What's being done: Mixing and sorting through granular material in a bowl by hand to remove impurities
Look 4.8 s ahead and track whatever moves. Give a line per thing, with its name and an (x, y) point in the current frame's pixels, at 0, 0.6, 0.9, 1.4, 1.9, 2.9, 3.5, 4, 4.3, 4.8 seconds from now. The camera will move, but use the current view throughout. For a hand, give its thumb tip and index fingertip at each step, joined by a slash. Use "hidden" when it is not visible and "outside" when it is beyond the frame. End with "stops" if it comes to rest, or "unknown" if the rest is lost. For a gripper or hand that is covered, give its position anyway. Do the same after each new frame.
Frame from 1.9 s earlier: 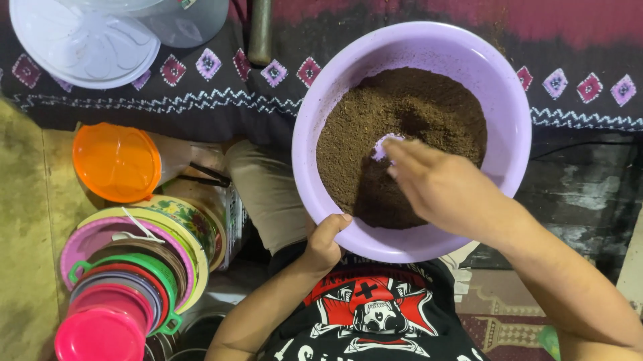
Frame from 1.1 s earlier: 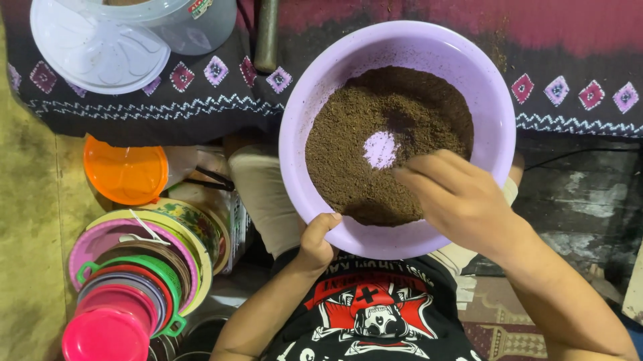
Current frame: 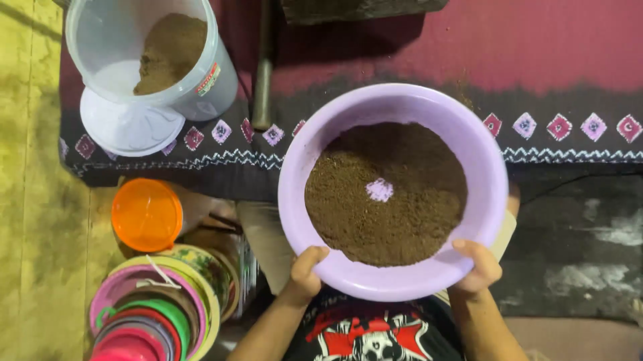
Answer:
lilac plastic bowl of brown granules: (393, 192) (404, 196) (398, 193) (400, 193) (396, 215) (395, 193) (399, 199) (391, 195) (390, 190) (392, 188)
left hand: (329, 250)/(331, 243) (329, 267)/(341, 258) (329, 260)/(338, 253) (341, 265)/(340, 250) (327, 265)/(335, 262) (330, 284)/(339, 249) (333, 282)/(345, 263) (331, 280)/(341, 247) (329, 276)/(339, 245) (330, 273)/(338, 257)
right hand: (457, 239)/(458, 230) (465, 261)/(467, 236) (466, 252)/(466, 228) (459, 256)/(461, 236) (456, 264)/(457, 259) (437, 221)/(440, 208) (402, 211)/(393, 193) (408, 206)/(404, 199) (412, 205)/(401, 198) (383, 217)/(377, 208)

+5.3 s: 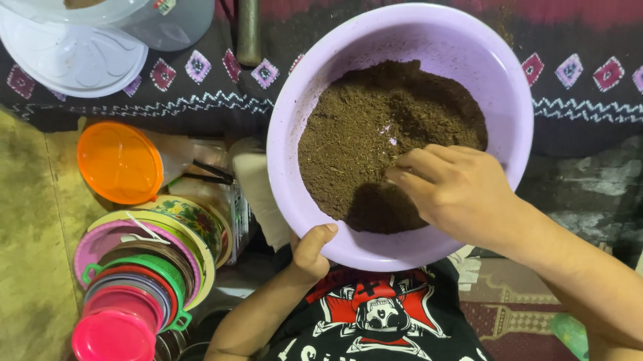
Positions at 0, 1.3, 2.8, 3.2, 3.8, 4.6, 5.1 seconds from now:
lilac plastic bowl of brown granules: (400, 137) (352, 55) (349, 77) (354, 83) (366, 84) outside outside
left hand: (325, 233)/(330, 220) (297, 178)/(304, 169) (298, 167)/(307, 165) (310, 154)/(307, 142) (308, 154)/(313, 150) outside outside
right hand: (413, 183)/(396, 170) outside outside unknown

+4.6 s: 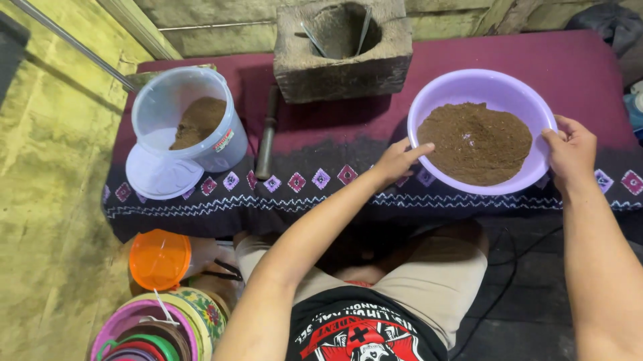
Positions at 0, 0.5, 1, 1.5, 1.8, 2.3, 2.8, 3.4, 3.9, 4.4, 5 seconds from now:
lilac plastic bowl of brown granules: (482, 132) (471, 116) (471, 116) (471, 116) (471, 116) (471, 116) (471, 116) (467, 137) (363, 220) (346, 223) (358, 236)
rectangular grey-brown mortar block: (343, 48) (343, 48) (347, 43) (350, 55) (349, 57) (342, 67) (305, 112) stops
left hand: (428, 148)/(425, 144) (311, 105)/(312, 80) (323, 54)/(274, 30) (322, 67)/(278, 41) (321, 70)/(277, 43) (319, 76)/(276, 46) (387, 143)/(386, 137) (412, 167)/(406, 155) (303, 246)/(307, 242) (292, 273)/(295, 271) (293, 290)/(306, 280)
right hand: (546, 134)/(553, 118) (466, 100)/(483, 62) (396, 36)/(432, 3) (387, 53)/(409, 24) (389, 56)/(414, 26) (379, 61)/(412, 34) (499, 106)/(502, 89) (512, 173)/(551, 138) (442, 264)/(446, 230) (411, 268)/(415, 275) (438, 279)/(435, 269)

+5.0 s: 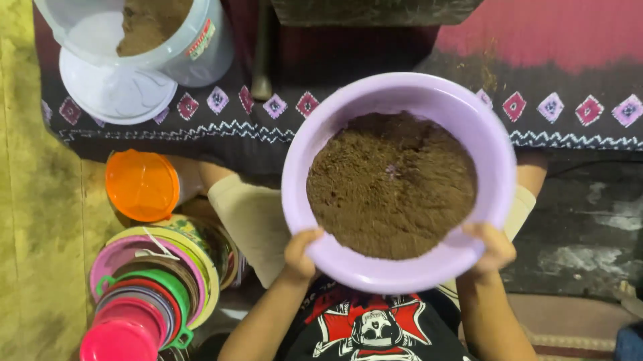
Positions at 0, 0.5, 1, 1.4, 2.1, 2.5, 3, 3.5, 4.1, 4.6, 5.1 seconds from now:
lilac plastic bowl of brown granules: (399, 183) (408, 178) (409, 183) (412, 179) (397, 181) (401, 180) (397, 176) (398, 173) (392, 173) (368, 161) (355, 153)
left hand: (312, 234)/(323, 220) (314, 240)/(327, 231) (317, 247)/(331, 239) (326, 255)/(330, 217) (334, 259)/(346, 230) (339, 259)/(350, 225) (337, 259)/(346, 220) (341, 257)/(350, 229) (344, 257)/(348, 231) (320, 236)/(324, 211) (305, 232)/(314, 211)
right hand: (476, 229)/(473, 217) (485, 239)/(484, 226) (486, 242)/(486, 216) (495, 239)/(492, 204) (410, 196)/(403, 168) (406, 183)/(396, 162) (409, 187)/(409, 179) (385, 201)/(377, 185) (382, 195)/(383, 194) (428, 61)/(430, 60) unknown

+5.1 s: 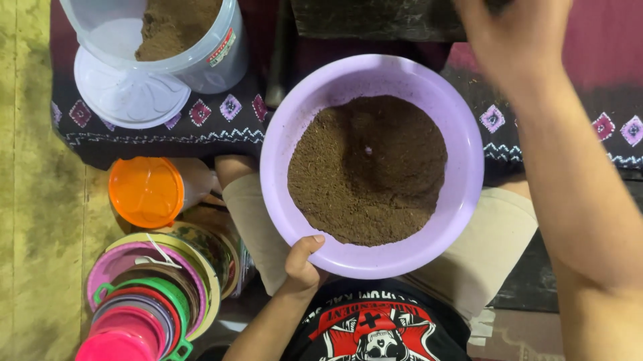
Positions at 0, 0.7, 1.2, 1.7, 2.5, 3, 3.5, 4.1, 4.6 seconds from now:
lilac plastic bowl of brown granules: (372, 166) (399, 151) (408, 164) (410, 165) (416, 156) (420, 159) (404, 165) (407, 159) (422, 157)
left hand: (314, 244)/(322, 223) (355, 173)/(349, 143) (404, 163)/(404, 168) (388, 136)/(402, 133) outside unknown

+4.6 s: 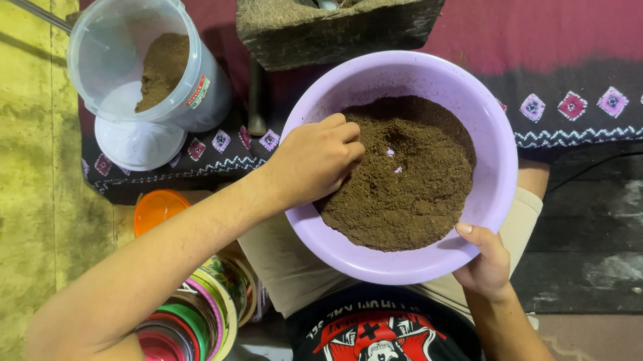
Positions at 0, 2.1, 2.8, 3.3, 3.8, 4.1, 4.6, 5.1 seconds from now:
left hand: (354, 158)/(349, 153) outside (374, 158)/(372, 159) (351, 145)/(374, 133) (346, 54)/(350, 58) outside outside/(329, 11) (369, 168)/(365, 163)
right hand: (466, 231)/(460, 223) (466, 233)/(459, 189) (462, 236)/(456, 193) (462, 235)/(454, 188) (466, 235)/(458, 193) (466, 234)/(459, 196) (470, 230)/(467, 184) (464, 230)/(458, 186)

